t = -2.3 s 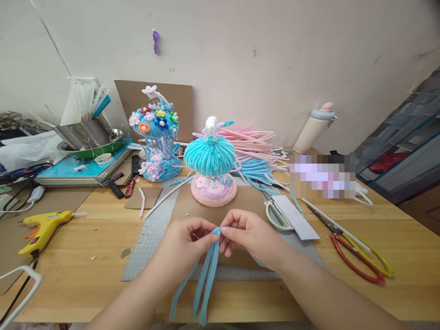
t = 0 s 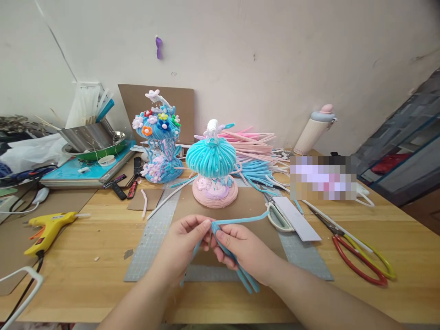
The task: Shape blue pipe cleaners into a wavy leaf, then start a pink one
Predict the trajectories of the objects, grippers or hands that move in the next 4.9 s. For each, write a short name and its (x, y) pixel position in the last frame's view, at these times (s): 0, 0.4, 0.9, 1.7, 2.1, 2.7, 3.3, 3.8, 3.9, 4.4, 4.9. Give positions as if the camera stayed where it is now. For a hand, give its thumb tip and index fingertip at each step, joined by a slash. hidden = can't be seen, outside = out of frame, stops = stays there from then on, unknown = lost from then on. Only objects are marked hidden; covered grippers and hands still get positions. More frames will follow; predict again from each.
bundle of blue pipe cleaners: (229, 253) (227, 251) (232, 256) (240, 249) (236, 256) (218, 234) (216, 241) (214, 252) stops
left hand: (215, 222)/(215, 228) (214, 228)/(212, 235) (216, 238)/(216, 234) (224, 234)/(223, 230) (221, 235)/(219, 240) (201, 218)/(201, 220) (203, 218)/(205, 226) (204, 221)/(206, 228) (204, 221)/(206, 227) (203, 219)/(203, 226) (202, 218)/(202, 224)
right hand: (213, 230)/(214, 247) (212, 234)/(215, 252) (218, 236)/(220, 256) (224, 235)/(226, 243) (220, 241)/(226, 243) (217, 233)/(215, 238) (213, 236)/(209, 238) (216, 254)/(207, 246) (216, 255)/(205, 246) (213, 257)/(203, 256) (220, 269)/(206, 255)

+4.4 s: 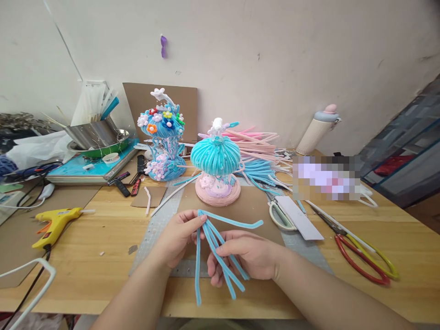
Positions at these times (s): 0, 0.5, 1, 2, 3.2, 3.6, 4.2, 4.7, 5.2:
bundle of blue pipe cleaners: (217, 246) (217, 246) (210, 229) (212, 230) (210, 210) (188, 224) (226, 259) (229, 253) (229, 254)
left hand: (208, 216)/(207, 222) (206, 215)/(206, 220) (200, 207)/(198, 213) (212, 220)/(214, 226) (216, 227)/(220, 229) (200, 242)/(199, 260) (229, 288)/(218, 312) (239, 277)/(235, 292) (224, 219)/(220, 218)
right hand: (218, 253)/(207, 252) (224, 264)/(210, 251) (214, 228)/(212, 246) (212, 236)/(214, 250) (217, 225)/(219, 242) (211, 236)/(210, 243) (232, 216)/(222, 230) (224, 226)/(221, 245) (218, 235)/(213, 246)

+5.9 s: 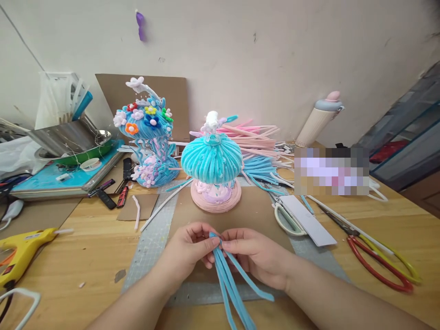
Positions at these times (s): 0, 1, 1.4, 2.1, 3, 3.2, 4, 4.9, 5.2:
bundle of blue pipe cleaners: (225, 277) (228, 273) (224, 269) (224, 274) (226, 275) (222, 267) (228, 264) (225, 277) (229, 275)
left hand: (222, 237)/(219, 238) (218, 231)/(216, 236) (214, 227)/(211, 230) (220, 232)/(215, 235) (223, 237)/(217, 239) (218, 230)/(213, 233) (224, 243)/(224, 241) (219, 231)/(218, 230) (219, 230)/(216, 234)

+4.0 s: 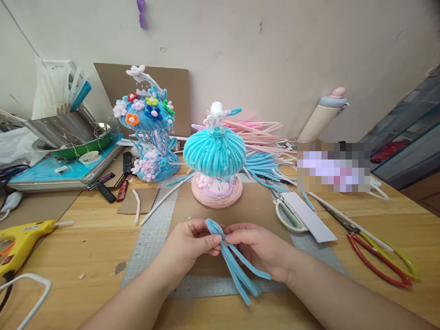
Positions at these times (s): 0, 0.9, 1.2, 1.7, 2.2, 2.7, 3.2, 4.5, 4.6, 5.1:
bundle of blue pipe cleaners: (229, 258) (226, 270) (230, 268) (231, 268) (228, 264) (230, 263) (226, 257) stops
left hand: (225, 236)/(225, 235) (221, 225)/(220, 224) (221, 224)/(217, 228) (221, 226)/(218, 231) (219, 224)/(216, 222) (226, 231)/(222, 233) (221, 228)/(220, 229) (222, 231)/(220, 236) stops
right hand: (226, 241)/(218, 244) (223, 236)/(216, 243) (222, 239)/(218, 241) (223, 238)/(221, 238) (223, 233)/(220, 242) (223, 230)/(224, 240) (222, 234)/(221, 240) (223, 238)/(213, 242) stops

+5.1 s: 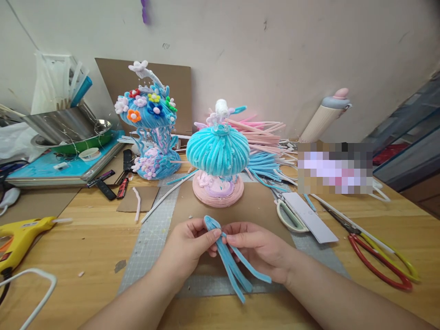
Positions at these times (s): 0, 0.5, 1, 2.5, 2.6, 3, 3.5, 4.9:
bundle of blue pipe cleaners: (227, 257) (227, 255) (226, 257) (228, 260) (228, 258) (225, 250) (223, 247) (223, 251)
left hand: (226, 230)/(221, 238) (224, 229)/(222, 237) (224, 231)/(222, 238) (224, 232)/(224, 241) (222, 231)/(223, 239) (221, 227)/(221, 231) (219, 223)/(219, 230) (222, 229)/(221, 235)
right hand: (226, 240)/(217, 240) (226, 240)/(219, 241) (230, 240)/(224, 239) (227, 243)/(230, 242) (227, 240)/(226, 241) (225, 234)/(224, 237) (225, 238)/(222, 242) (224, 244)/(220, 241)

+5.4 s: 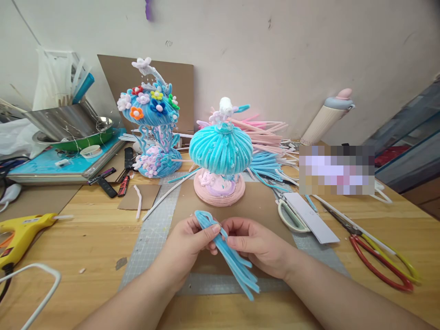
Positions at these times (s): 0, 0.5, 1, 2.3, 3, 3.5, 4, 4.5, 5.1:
bundle of blue pipe cleaners: (225, 249) (226, 247) (229, 249) (228, 251) (223, 240) (224, 246) (223, 240) (223, 239) (226, 251)
left hand: (223, 226)/(223, 232) (223, 226)/(223, 228) (226, 227)/(223, 230) (224, 226)/(220, 232) (219, 220)/(215, 224) (217, 218)/(216, 223) (219, 218)/(214, 223) (220, 221)/(218, 225) (223, 222)/(223, 231)
right hand: (227, 242)/(224, 240) (227, 235)/(225, 238) (228, 236)/(224, 240) (227, 232)/(225, 237) (225, 230)/(227, 232) (224, 234)/(224, 237) (227, 235)/(230, 239) (227, 231)/(227, 243) (227, 230)/(229, 241)

